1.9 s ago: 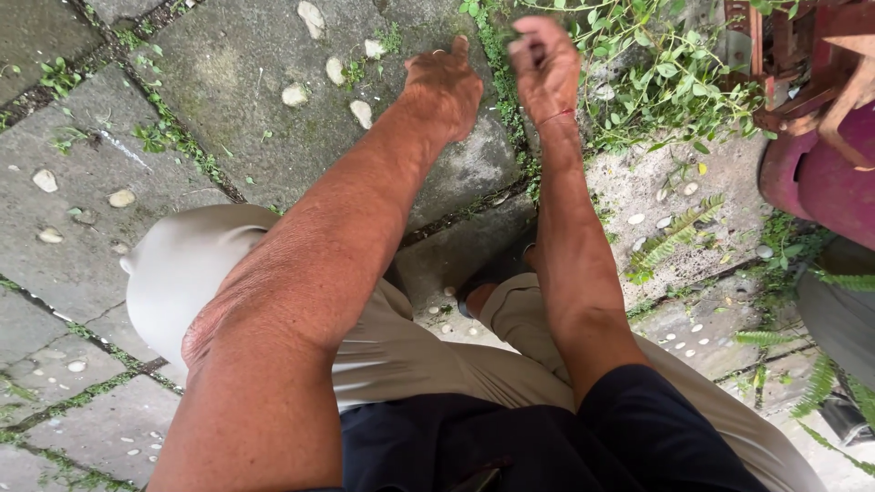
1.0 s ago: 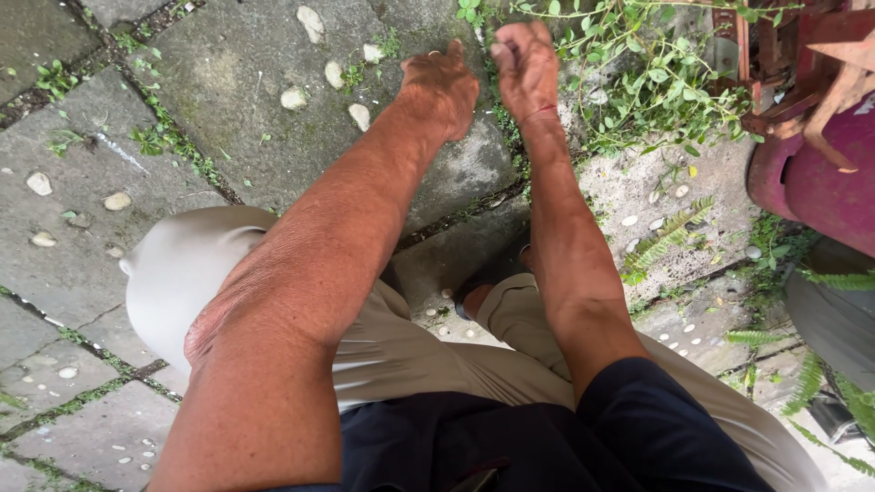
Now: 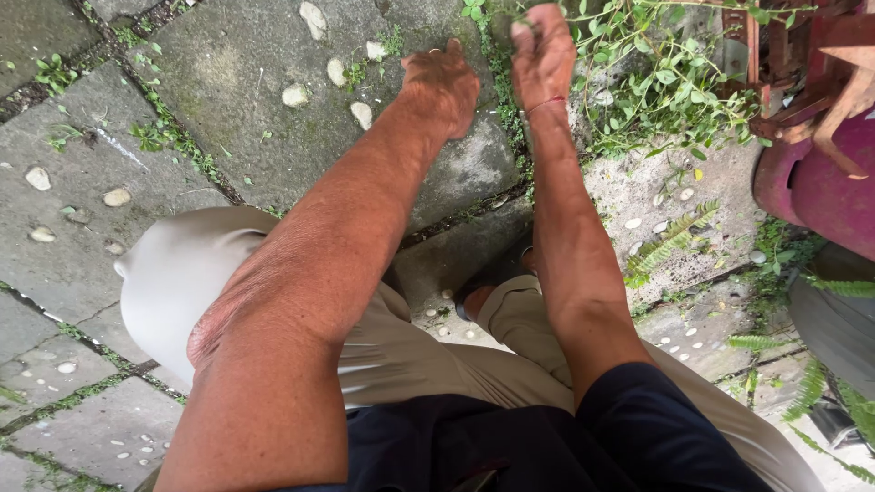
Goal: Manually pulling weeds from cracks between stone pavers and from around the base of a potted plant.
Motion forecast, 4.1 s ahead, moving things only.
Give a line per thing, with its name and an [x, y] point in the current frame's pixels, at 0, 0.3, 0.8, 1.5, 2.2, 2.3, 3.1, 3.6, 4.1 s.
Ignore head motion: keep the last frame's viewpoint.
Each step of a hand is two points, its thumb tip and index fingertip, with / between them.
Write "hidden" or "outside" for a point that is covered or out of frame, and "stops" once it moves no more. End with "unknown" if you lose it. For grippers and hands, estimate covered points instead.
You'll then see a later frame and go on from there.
bunch of small green weeds: [522, 25] [506, 23] [496, 28] [505, 13] [532, 61] [515, 72] [517, 90] hidden hidden
left hand: [445, 121]/[460, 78] [448, 119]/[467, 75] [443, 119]/[459, 73] [450, 115]/[471, 72] [459, 127]/[480, 72] [460, 130]/[482, 75] [468, 134]/[491, 94] [472, 137]/[485, 98] [452, 117]/[467, 72]
right hand: [516, 25]/[517, 24] [499, 26]/[498, 10] [496, 27]/[491, 19] [500, 18]/[499, 19] [524, 69]/[525, 63] [512, 84]/[514, 70] [516, 95]/[513, 94] [514, 104]/[517, 120] [496, 58]/[500, 51]

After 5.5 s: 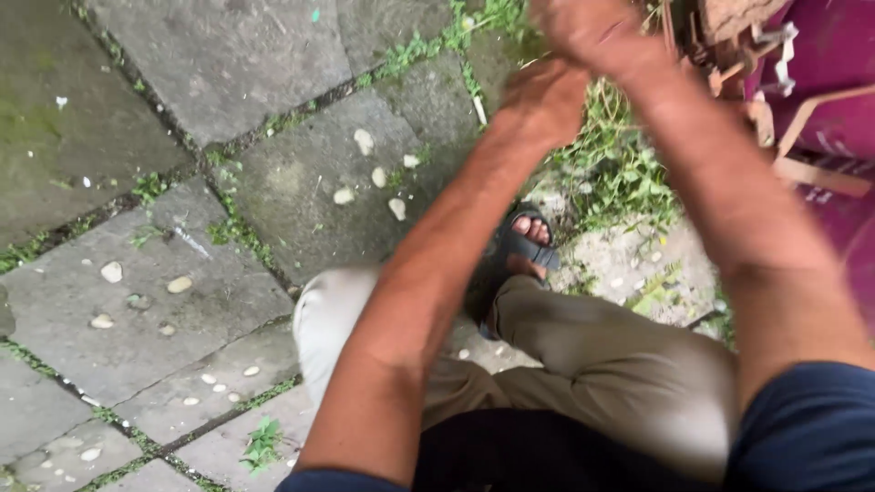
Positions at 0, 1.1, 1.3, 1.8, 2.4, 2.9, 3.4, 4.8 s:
left hand: [556, 104]/[568, 100] [486, 69]/[495, 60] [443, 107]/[455, 83] [442, 109]/[464, 92] [436, 115]/[444, 93] [433, 115]/[444, 90] [431, 116]/[444, 90] [408, 129]/[405, 95]
right hand: [553, 17]/[553, 19] outside [489, 5]/outside [502, 32]/[519, 24] [492, 7]/[507, 7] [474, 18]/outside [459, 24]/[468, 3] [420, 6]/[427, 15]

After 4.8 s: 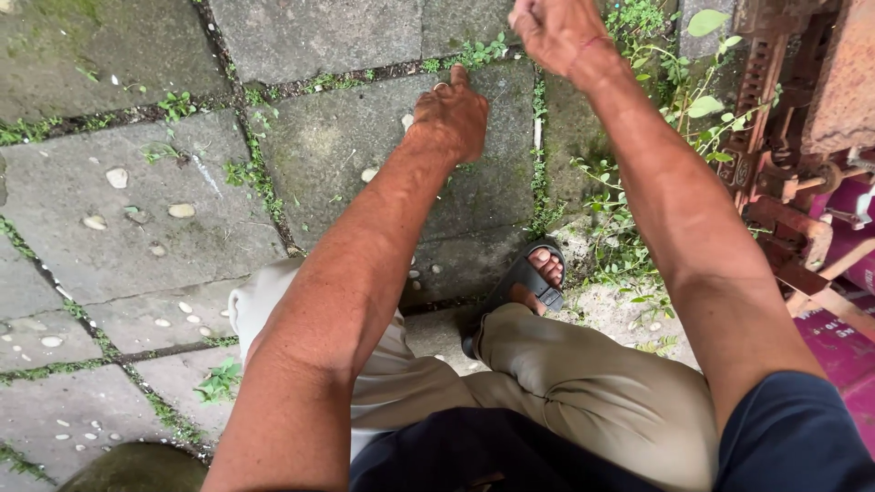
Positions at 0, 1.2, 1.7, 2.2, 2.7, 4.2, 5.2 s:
bunch of small green weeds: hidden [461, 68] outside [631, 11] [601, 28] [472, 63] hidden
left hand: [459, 136]/[467, 99] [445, 136]/[453, 100] [479, 129]/[492, 103] [502, 123]/[517, 105] [501, 116]/[514, 101] [460, 146]/[468, 107] [535, 174]/[541, 127]
right hand: [514, 12]/[517, 23] [498, 46]/[497, 55] [558, 16]/[563, 11] [651, 15]/[661, 11] [627, 20]/[609, 16] [487, 49]/[486, 47] [610, 89]/[606, 87]

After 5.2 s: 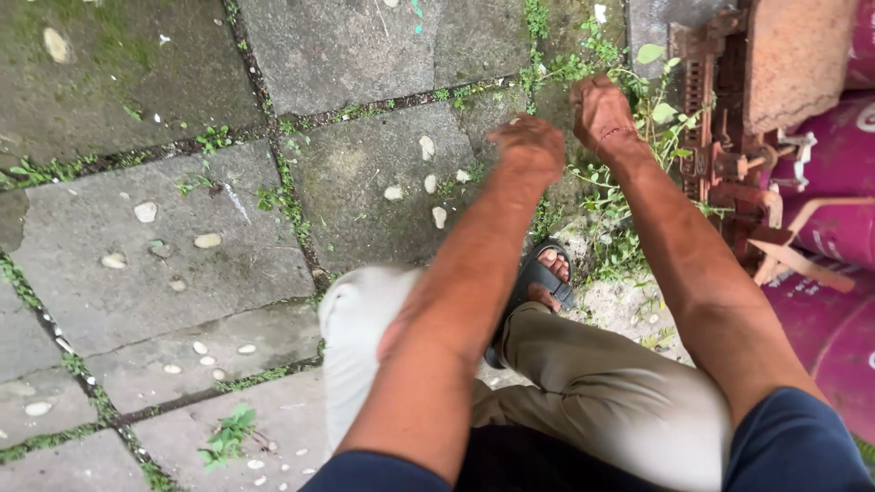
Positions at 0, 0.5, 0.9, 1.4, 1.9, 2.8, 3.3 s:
left hand: [539, 162]/[537, 127] [577, 156]/[577, 112] [533, 128]/[551, 59] [461, 85]/[465, 54] [479, 91]/[483, 57] [509, 75]/[516, 26] [522, 66]/[511, 21]
right hand: [583, 98]/[579, 99] [580, 81]/[587, 74] [560, 16]/[561, 18] outside [534, 25]/outside outside outside

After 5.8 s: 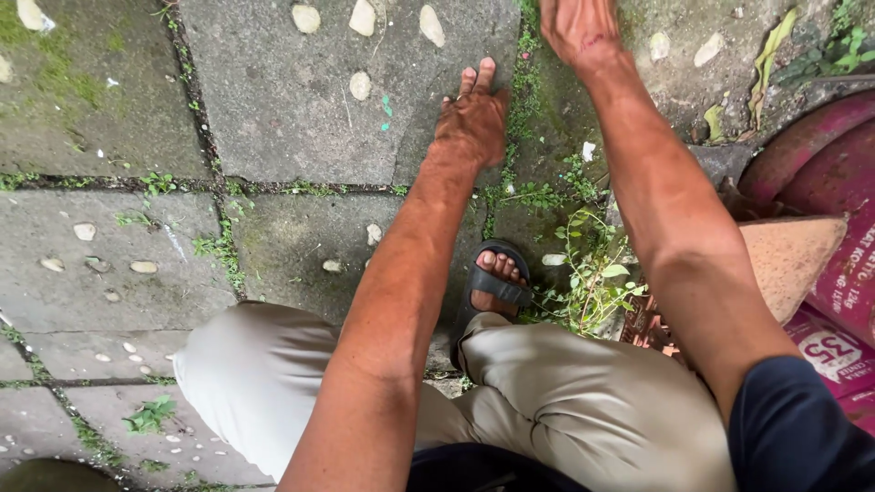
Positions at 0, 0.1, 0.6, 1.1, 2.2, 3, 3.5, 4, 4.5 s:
bunch of small green weeds: hidden [532, 20] [519, 32] hidden hidden [165, 182] [152, 189] [163, 179] [86, 171]
left hand: [482, 129]/[504, 80] [484, 132]/[503, 90] [462, 138]/[466, 113] [350, 190]/[347, 165] [182, 215]/[186, 189] [182, 239]/[182, 221] [171, 243]/[172, 219] [186, 242]/[181, 214] [168, 248]/[164, 223]
right hand: [542, 13]/[532, 14] [539, 30]/[528, 31] [530, 39]/[526, 24] [390, 194]/[382, 179] [102, 209]/[98, 204] [169, 170]/[148, 176] [156, 185]/[143, 186] [160, 169]/[155, 171] [85, 154]/[68, 159]

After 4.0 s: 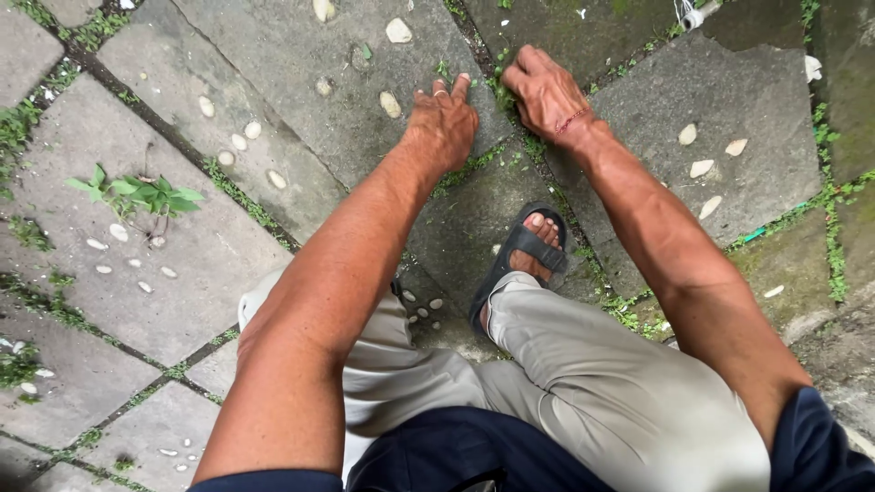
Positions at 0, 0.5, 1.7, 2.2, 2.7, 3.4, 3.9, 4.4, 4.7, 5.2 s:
bunch of small green weeds: [505, 90] [486, 26] hidden hidden hidden hidden hidden hidden hidden hidden
white plastic scrap with string: [690, 15] [690, 15] [690, 15] [690, 15] [690, 15] [690, 15] [690, 15] [690, 15] [690, 15] [660, 30]
left hand: [455, 139]/[463, 112] [430, 123]/[439, 99] [453, 74]/[456, 54] [501, 119]/[507, 102] [555, 179]/[579, 142] [638, 121]/[647, 65] [669, 104]/[679, 48] [659, 105]/[666, 51] [648, 113]/[656, 59] [628, 110]/[632, 59]
right hand: [513, 84]/[512, 82] [507, 21]/[495, 8] [424, 119]/[423, 103] [488, 173]/[494, 159] [585, 153]/[585, 132] outside outside outside [726, 5]/outside outside/[679, 3]

